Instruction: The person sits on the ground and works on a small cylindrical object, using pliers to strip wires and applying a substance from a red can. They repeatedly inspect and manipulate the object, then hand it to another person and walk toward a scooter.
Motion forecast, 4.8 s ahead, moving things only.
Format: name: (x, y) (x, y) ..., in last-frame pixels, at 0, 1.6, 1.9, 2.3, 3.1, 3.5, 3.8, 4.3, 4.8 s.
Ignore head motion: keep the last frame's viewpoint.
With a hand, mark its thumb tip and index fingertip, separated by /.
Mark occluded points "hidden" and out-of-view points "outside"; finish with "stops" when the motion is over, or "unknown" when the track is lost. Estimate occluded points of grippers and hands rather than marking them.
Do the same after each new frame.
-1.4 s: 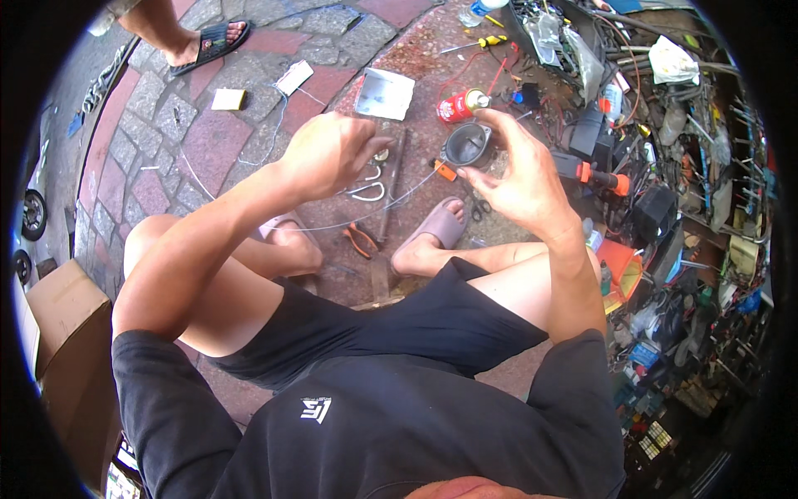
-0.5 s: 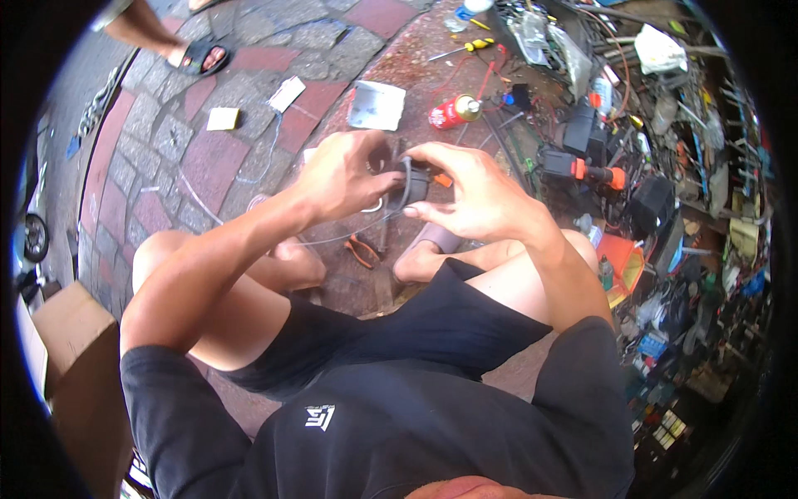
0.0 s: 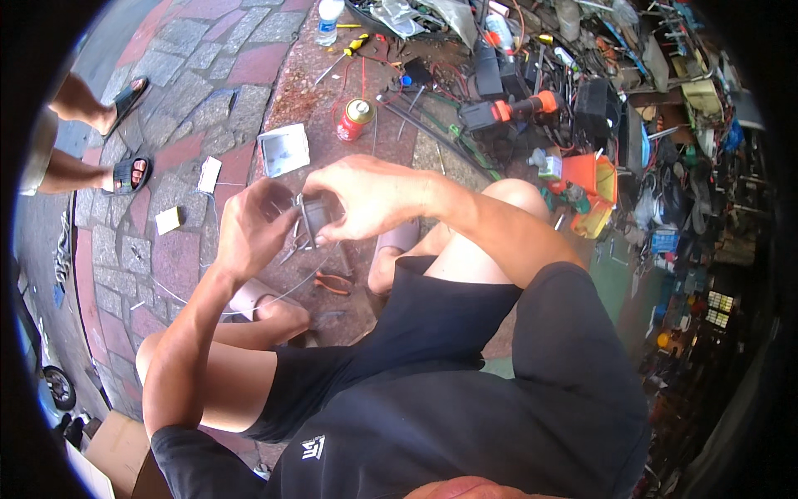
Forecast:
black cylindrical part: (313, 221) (349, 184) (319, 188) (362, 128) (339, 147) (304, 168) (326, 158) (377, 193) (348, 173)
left hand: (293, 208)/(286, 198) (201, 195)/(188, 191) (213, 195)/(210, 187) (216, 147)/(209, 146) (160, 117)/(163, 133) (204, 159)/(195, 153) (214, 186)/(203, 185) (211, 207)/(193, 203) (89, 246)/(84, 248)
right hand: (330, 236)/(316, 194) (353, 190)/(354, 162) (335, 192)/(314, 155) (387, 129)/(358, 87) (359, 149)/(331, 109) (334, 163)/(298, 120) (351, 160)/(320, 116) (381, 203)/(379, 176) (341, 182)/(358, 158)

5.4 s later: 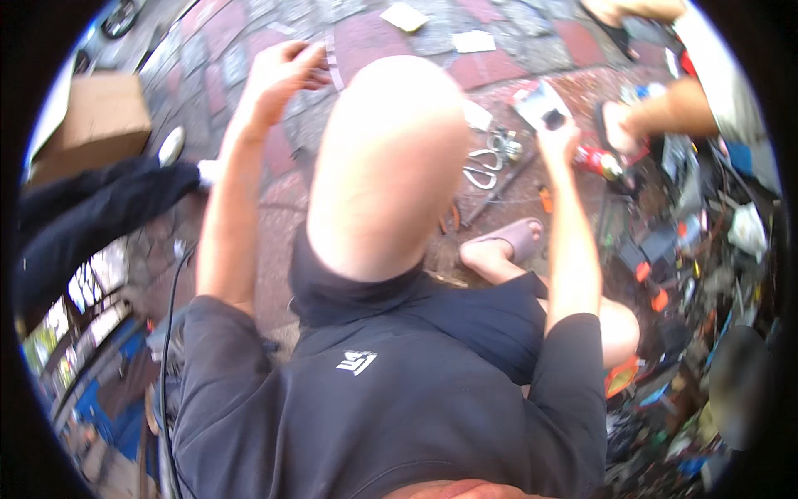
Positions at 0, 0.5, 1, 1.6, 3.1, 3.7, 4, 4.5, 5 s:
black waist bag with buckle strap: hidden (331, 181) (342, 165) (336, 166) hidden hidden hidden hidden hidden
left hand: (322, 46)/(327, 55) (306, 241)/(307, 245) (319, 206)/(314, 212) (333, 216)/(340, 224) unknown
right hand: (540, 119)/(558, 115) (564, 113)/(574, 98) (572, 154)/(568, 114) (532, 155)/(522, 123) unknown

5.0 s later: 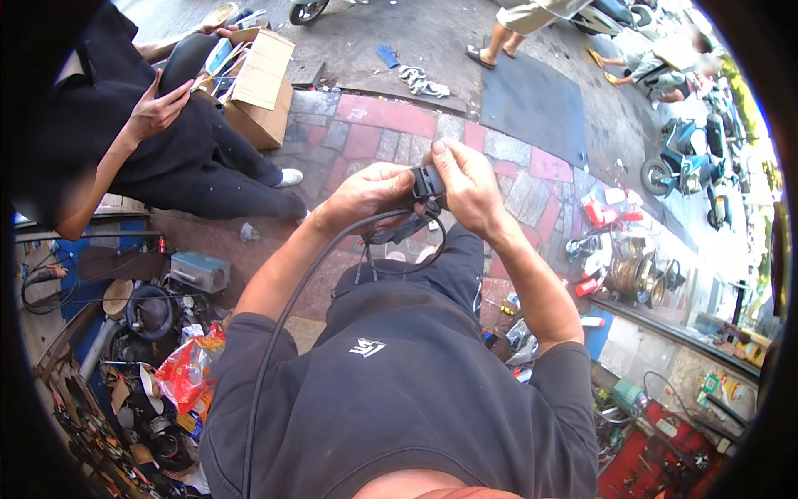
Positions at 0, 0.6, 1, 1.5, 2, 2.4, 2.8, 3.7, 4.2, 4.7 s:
black waist bag with buckle strap: (397, 222) (415, 106) (405, 7) outside outside outside outside hidden hidden outside
left hand: (408, 169)/(419, 203) (409, 107)/(396, 94) (378, 33)/(378, 39) outside outside unknown
right hand: (434, 146)/(426, 166) (430, 99)/(419, 79) (392, 4)/outside outside outside outside outside unknown

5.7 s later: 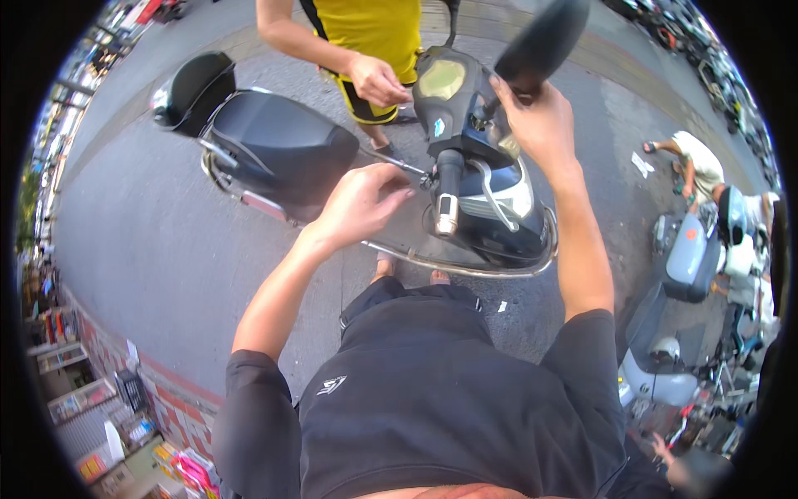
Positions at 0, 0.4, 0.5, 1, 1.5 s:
black scooter rear-view mirror: (544, 42) (596, 79) (593, 87) (577, 90) (509, 54)
left hand: (403, 195)/(399, 184) (469, 121)/(469, 108) (485, 117)/(487, 97) (491, 120)/(497, 114) (487, 114)/(489, 107)
right hand: (491, 79)/(510, 83) (521, 100)/(528, 96) (515, 103)/(521, 95) (514, 118)/(516, 106) (487, 109)/(506, 84)

